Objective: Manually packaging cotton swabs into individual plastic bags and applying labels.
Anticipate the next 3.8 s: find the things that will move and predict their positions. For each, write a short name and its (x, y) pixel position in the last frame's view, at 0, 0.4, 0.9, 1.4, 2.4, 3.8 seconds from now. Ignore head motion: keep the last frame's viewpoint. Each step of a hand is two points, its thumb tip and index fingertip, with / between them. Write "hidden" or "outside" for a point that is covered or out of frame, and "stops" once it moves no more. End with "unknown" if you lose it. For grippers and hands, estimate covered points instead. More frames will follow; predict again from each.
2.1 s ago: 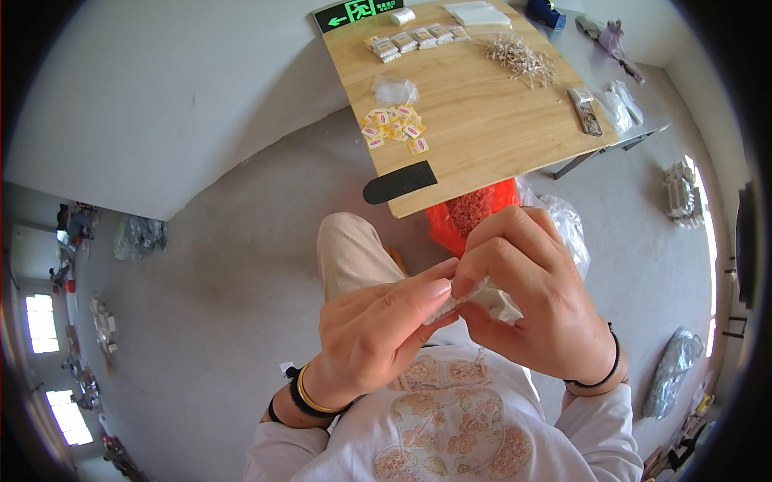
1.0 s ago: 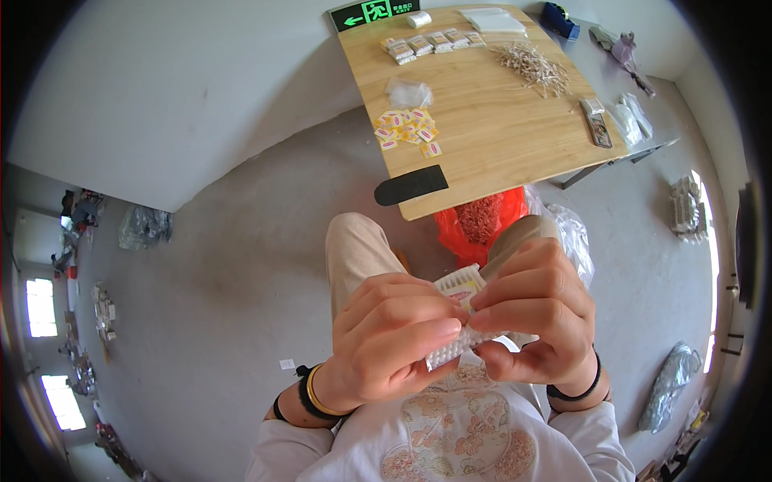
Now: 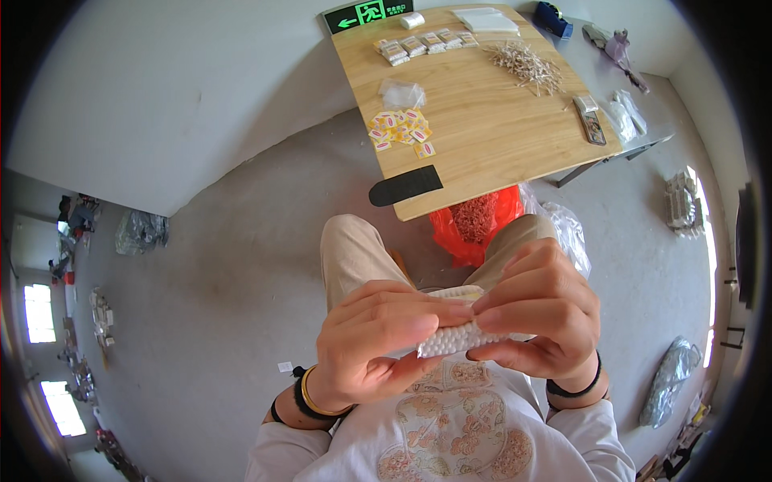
clear bag of cotton swabs with yellow label: (460, 325) (455, 317) (456, 306) (469, 302) (459, 327) (469, 321)
left hand: (458, 353)/(431, 308) (453, 344)/(413, 276) (449, 309)/(435, 243) (460, 315)/(452, 263) (461, 344)/(454, 302) (435, 328)/(430, 309)
right hand: (466, 355)/(480, 317) (467, 338)/(476, 320) (473, 308)/(475, 290) (481, 312)/(484, 293) (484, 339)/(485, 324) (471, 341)/(473, 302)

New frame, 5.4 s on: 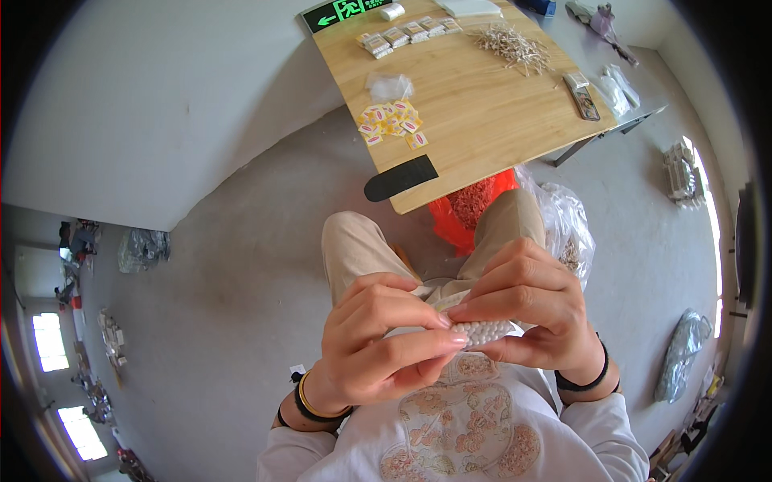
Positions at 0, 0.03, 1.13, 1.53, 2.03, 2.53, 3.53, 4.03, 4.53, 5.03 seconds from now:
clear bag of cotton swabs with yellow label: (472, 323) (472, 323) (463, 329) (464, 330) (466, 328) (472, 331) (472, 301) (423, 273) (385, 269) (385, 282)
left hand: (460, 347)/(450, 337) (460, 347)/(451, 338) (457, 346)/(440, 333) (458, 351)/(440, 338) (463, 364)/(431, 349) (460, 345)/(448, 313) (458, 321)/(439, 284) (426, 292)/(402, 256) (385, 292)/(360, 256) (385, 306)/(362, 265)
right hand: (472, 345)/(461, 311) (472, 345)/(461, 311) (473, 344)/(463, 309) (474, 346)/(466, 317) (475, 349)/(467, 320) (481, 348)/(473, 318) (480, 321)/(472, 288) (447, 273)/(434, 237) (408, 266)/(386, 243) (411, 289)/(390, 258)

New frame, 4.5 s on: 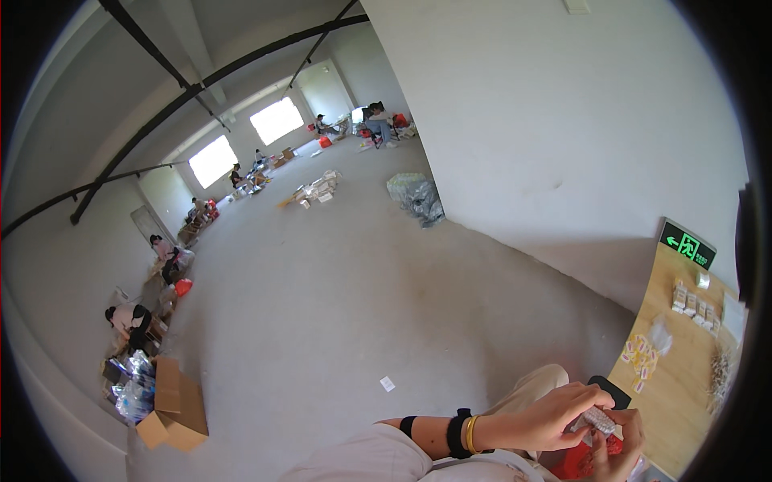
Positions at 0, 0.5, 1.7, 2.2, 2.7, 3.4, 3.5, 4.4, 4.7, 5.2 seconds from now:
clear bag of cotton swabs with yellow label: (598, 422) (597, 426) (594, 429) (594, 429) (602, 422) (605, 430) (605, 432) (600, 446) stops
left hand: (584, 431)/(609, 404) (582, 435)/(607, 408) (581, 428)/(589, 420) (580, 432)/(594, 418) (601, 411)/(611, 401) (592, 438)/(611, 404) (591, 440)/(611, 406) (585, 456)/(611, 439) stops
right hand: (603, 432)/(609, 413) (600, 440)/(607, 420) (586, 446)/(602, 423) (588, 444)/(604, 417) (610, 423)/(620, 402) (599, 443)/(615, 423) (599, 445)/(615, 425) (597, 459)/(614, 439) stops

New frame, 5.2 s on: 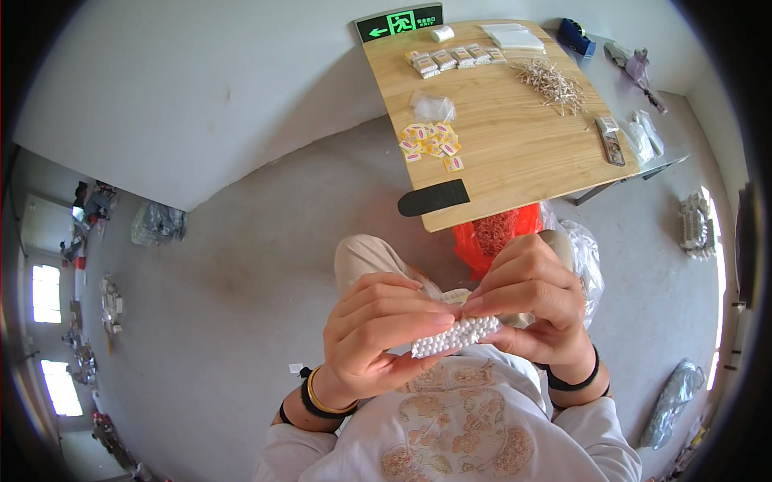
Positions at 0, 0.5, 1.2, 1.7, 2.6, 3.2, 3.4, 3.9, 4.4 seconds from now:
clear bag of cotton swabs with yellow label: (455, 327) (454, 320) (448, 289) (466, 325) (449, 306) (449, 322) (455, 321) (459, 335) (459, 337)
left hand: (453, 339)/(446, 316) (452, 335)/(432, 317) (440, 335)/(444, 350) (454, 342)/(456, 328) (443, 320)/(448, 300) (444, 331)/(454, 309) (448, 332)/(446, 311) (460, 355)/(444, 322) (471, 339)/(459, 307)
right hand: (471, 343)/(471, 308) (467, 343)/(461, 315) (480, 331)/(473, 343) (478, 348)/(483, 324) (485, 314)/(485, 297) (488, 317)/(490, 298) (494, 320)/(497, 293) (477, 349)/(477, 316) (483, 347)/(483, 316)

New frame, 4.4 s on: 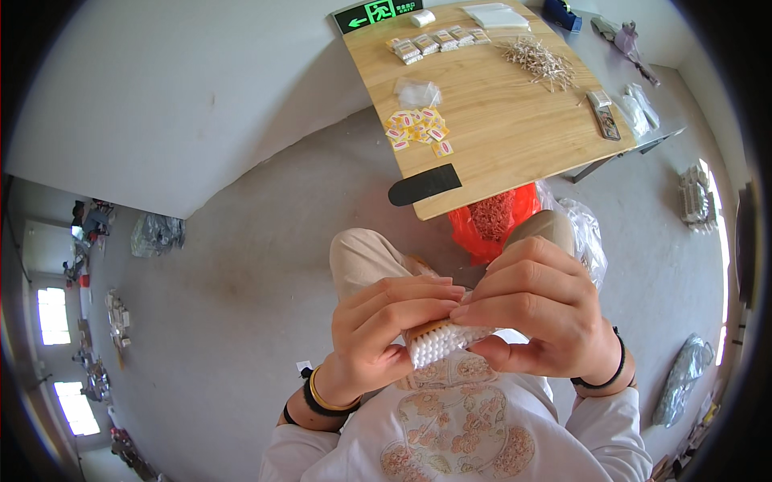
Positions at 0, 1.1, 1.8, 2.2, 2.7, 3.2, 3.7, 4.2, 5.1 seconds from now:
clear bag of cotton swabs with yellow label: (448, 333) (455, 338) (455, 330) (435, 298) (442, 307) (396, 243) (414, 201) (424, 202) (438, 192)
left hand: (462, 333)/(446, 300) (456, 342)/(454, 310) (458, 334)/(456, 303) (448, 305)/(433, 283) (455, 310)/(439, 293) (414, 259)/(401, 232) (389, 195)/(412, 177) (399, 197)/(432, 183) (426, 183)/(446, 167)
right hand: (474, 341)/(469, 310) (463, 363)/(442, 325) (444, 366)/(417, 314) (465, 330)/(450, 282) (460, 330)/(445, 300) (448, 292)/(443, 220) (450, 211)/(458, 220) (456, 217)/(464, 213) (479, 180)/(481, 178)

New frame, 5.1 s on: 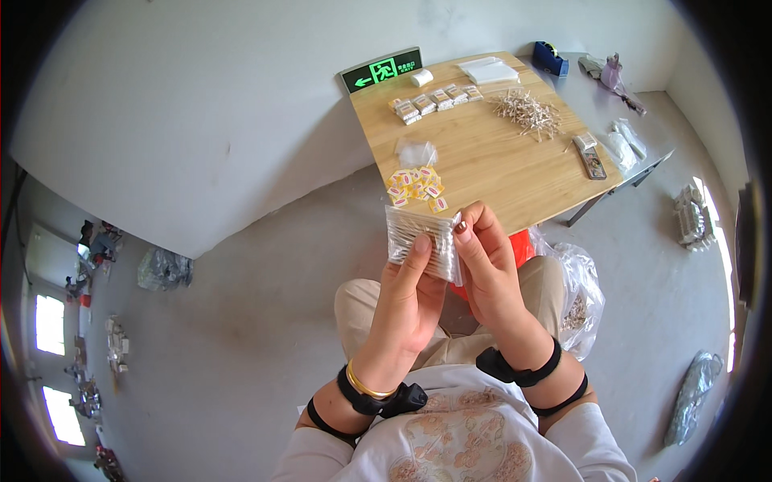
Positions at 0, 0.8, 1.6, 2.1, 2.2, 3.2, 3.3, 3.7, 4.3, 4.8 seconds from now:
clear bag of cotton swabs with yellow label: (423, 245) (443, 234) (464, 240) (469, 247) (480, 231) (502, 211) (499, 208) (489, 208) (509, 275) (504, 298)
left hand: (414, 237)/(431, 223) (442, 228)/(442, 212) (452, 218)/(458, 234) (456, 233)/(468, 240) (447, 236)/(458, 243) (439, 255)/(445, 255) (436, 254)/(442, 254) (443, 218)/(457, 221) (500, 281)/(493, 257) (514, 324)/(516, 313)
right hand: (456, 233)/(459, 231) (475, 221)/(475, 245) (487, 219)/(494, 240) (478, 224)/(485, 240) (486, 213)/(494, 224) (500, 196)/(508, 204) (497, 193)/(506, 202) (510, 188)/(497, 196) (493, 276)/(485, 257) (479, 293)/(469, 278)

